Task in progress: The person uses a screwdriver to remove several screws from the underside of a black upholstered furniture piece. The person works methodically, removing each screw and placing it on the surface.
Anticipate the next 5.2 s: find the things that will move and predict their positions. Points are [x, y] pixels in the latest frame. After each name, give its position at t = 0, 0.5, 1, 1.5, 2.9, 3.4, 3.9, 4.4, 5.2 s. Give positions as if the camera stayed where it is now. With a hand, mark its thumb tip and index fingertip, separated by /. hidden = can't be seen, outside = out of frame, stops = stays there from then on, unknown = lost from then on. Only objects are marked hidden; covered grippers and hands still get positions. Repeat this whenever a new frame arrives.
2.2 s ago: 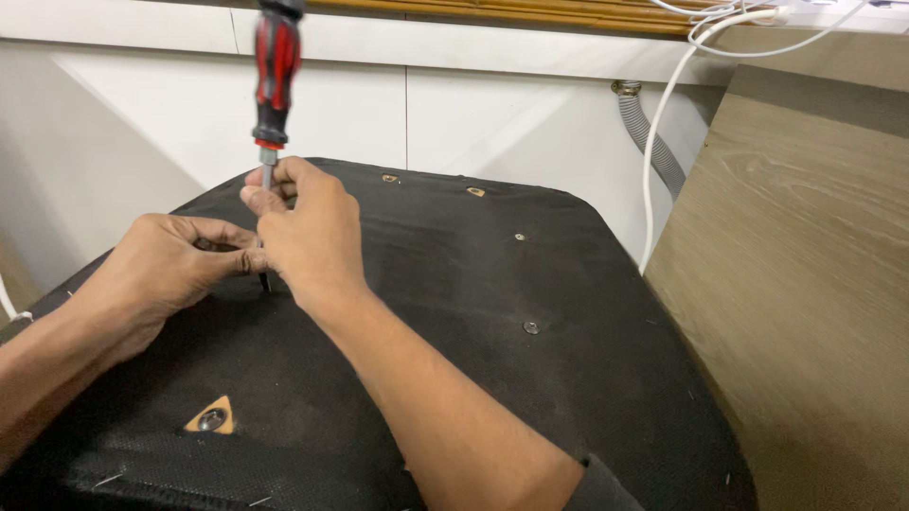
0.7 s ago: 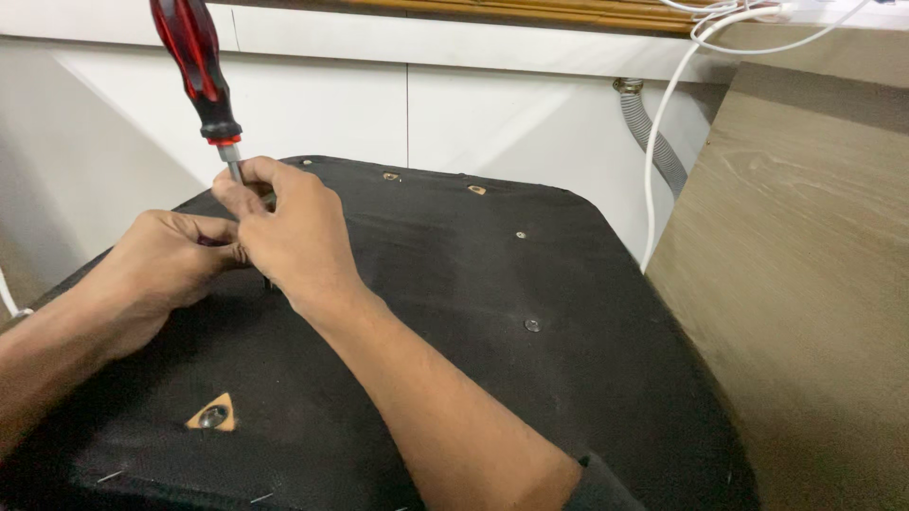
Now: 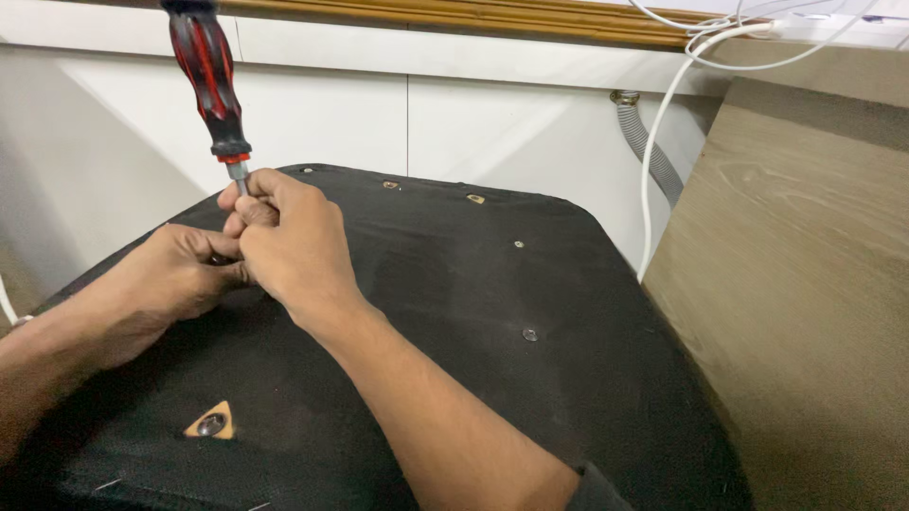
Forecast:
red and black screwdriver: [233, 155] [263, 190] [307, 193] [291, 189] [269, 213] [250, 220] [247, 226] [258, 222] [243, 228]
left hand: [263, 267]/[268, 288] [284, 281]/[274, 285] [273, 262]/[294, 261] [257, 253]/[263, 227] [250, 272]/[253, 270] [256, 285]/[253, 280] [274, 286]/[266, 272] [267, 282]/[264, 274] [265, 287]/[267, 271]
right hand: [245, 196]/[222, 208] [291, 212]/[272, 230] [315, 220]/[296, 235] [262, 218]/[274, 239] [261, 241]/[268, 253] [229, 260]/[262, 263] [240, 260]/[266, 263] [251, 256]/[266, 259] [235, 262]/[266, 262]

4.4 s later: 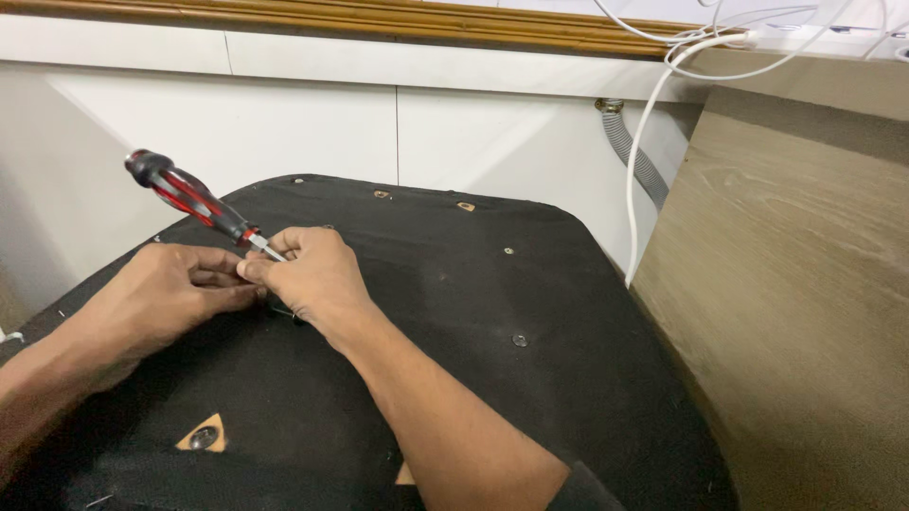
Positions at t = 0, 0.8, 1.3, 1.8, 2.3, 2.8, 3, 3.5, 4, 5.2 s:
red and black screwdriver: [247, 234] [233, 240] [228, 249] [229, 251] [229, 254] stops
right hand: [240, 268]/[255, 271] [225, 274]/[256, 274] [211, 287]/[260, 283] [220, 282]/[260, 275] [214, 288]/[268, 279] [213, 293]/[262, 282] [204, 290]/[236, 278] [212, 289]/[248, 279] [215, 298]/[257, 288] [208, 294]/[234, 274]

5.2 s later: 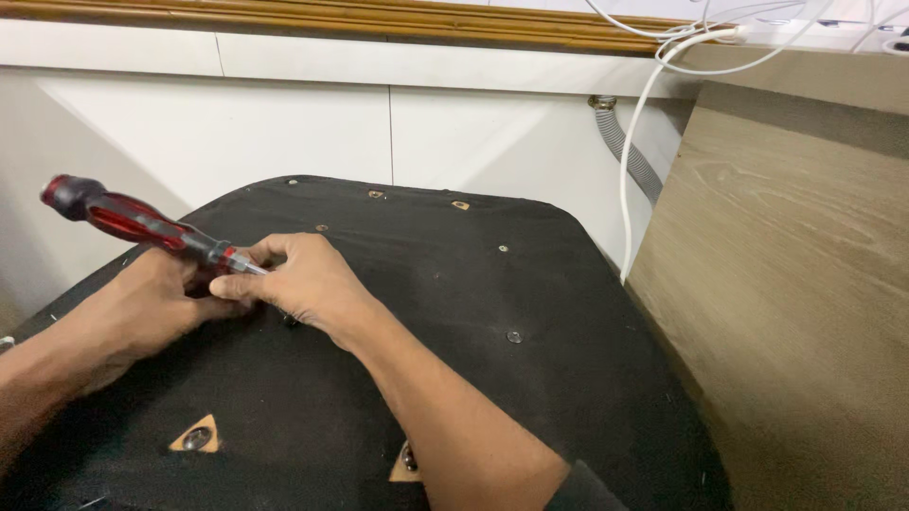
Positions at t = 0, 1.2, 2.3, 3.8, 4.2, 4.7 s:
left hand: [252, 306]/[264, 280] [252, 305]/[263, 276] [256, 309]/[266, 280] [261, 305]/[268, 273] [261, 305]/[264, 276] [254, 308]/[265, 261]
right hand: [203, 293]/[230, 274] [213, 291]/[250, 290] [214, 294]/[252, 289] [223, 289]/[261, 284] [221, 294]/[263, 291] [223, 297]/[266, 296]

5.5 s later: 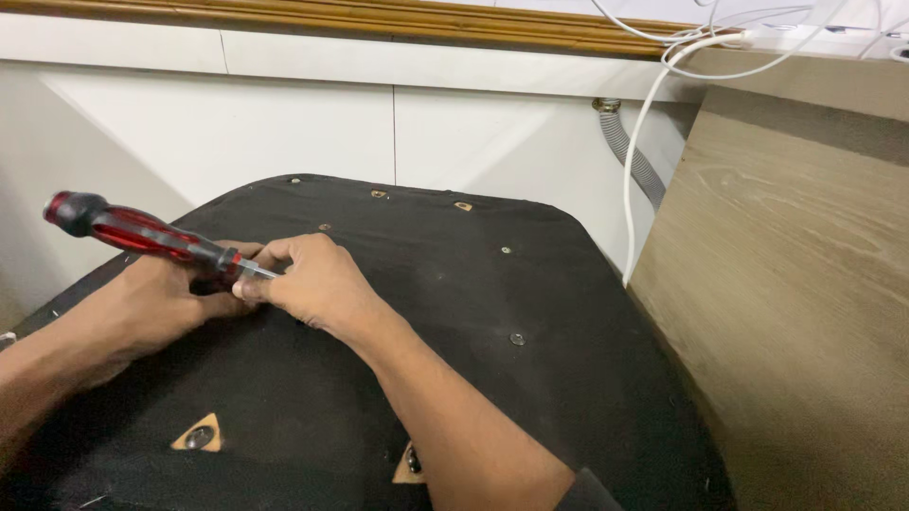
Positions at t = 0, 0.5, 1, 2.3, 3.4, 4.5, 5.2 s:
red and black screwdriver: [233, 263] [233, 266] [238, 254] [236, 260] [239, 260] [236, 265] [276, 185]
left hand: [258, 308]/[259, 265] [262, 308]/[259, 263] [258, 308]/[262, 272] [256, 306]/[256, 276] [254, 305]/[255, 276] [258, 309]/[257, 285] [258, 303]/[262, 269]
right hand: [232, 294]/[253, 284] [232, 300]/[252, 286] [233, 293]/[254, 289] [227, 292]/[261, 290] [236, 293]/[258, 288] [239, 292]/[264, 302] [273, 214]/[253, 222]

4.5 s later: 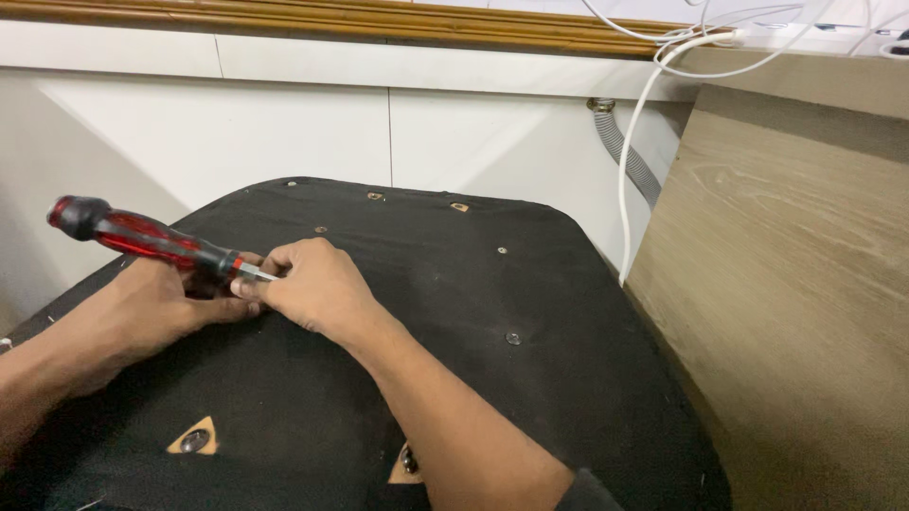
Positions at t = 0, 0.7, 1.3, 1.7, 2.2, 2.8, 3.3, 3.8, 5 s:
red and black screwdriver: [233, 265] [273, 185] [283, 184] [249, 183] [239, 185] [240, 187] [227, 192] [216, 188] [234, 192]
left hand: [255, 309]/[254, 286] [256, 304]/[259, 270] [224, 281]/[238, 271] [252, 283]/[246, 281] [254, 280]/[258, 290] [249, 279]/[255, 286] [247, 280]/[251, 281] [250, 283]/[256, 285] [248, 283]/[255, 290]
right hand: [236, 293]/[261, 302] [270, 214]/[249, 222] [262, 213]/[249, 213] [234, 229]/[218, 227] [218, 224]/[206, 222] [230, 232]/[227, 230] [229, 236]/[234, 233] [224, 228]/[209, 221] [223, 226]/[212, 228]

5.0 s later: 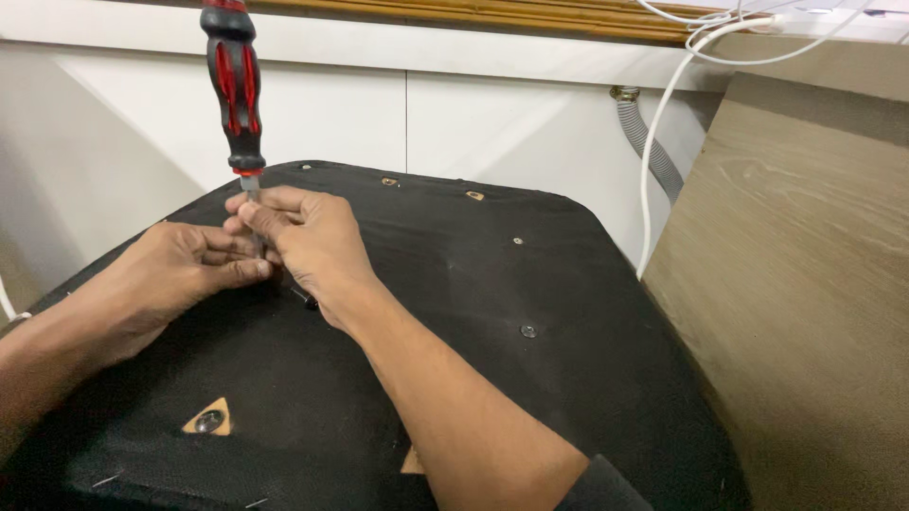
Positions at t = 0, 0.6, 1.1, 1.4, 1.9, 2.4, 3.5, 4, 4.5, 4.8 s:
red and black screwdriver: [249, 170] [241, 173] [249, 176] [254, 175] [242, 178] [242, 179] [250, 181] [243, 184] [235, 177] [231, 183]
right hand: [238, 204]/[226, 206] [238, 202]/[231, 203] [236, 215]/[243, 219] [237, 210]/[240, 226] [229, 214]/[235, 214] [234, 212]/[242, 214] [239, 218]/[252, 222] [233, 220]/[255, 228] [232, 201]/[226, 205] [233, 207]/[242, 203]

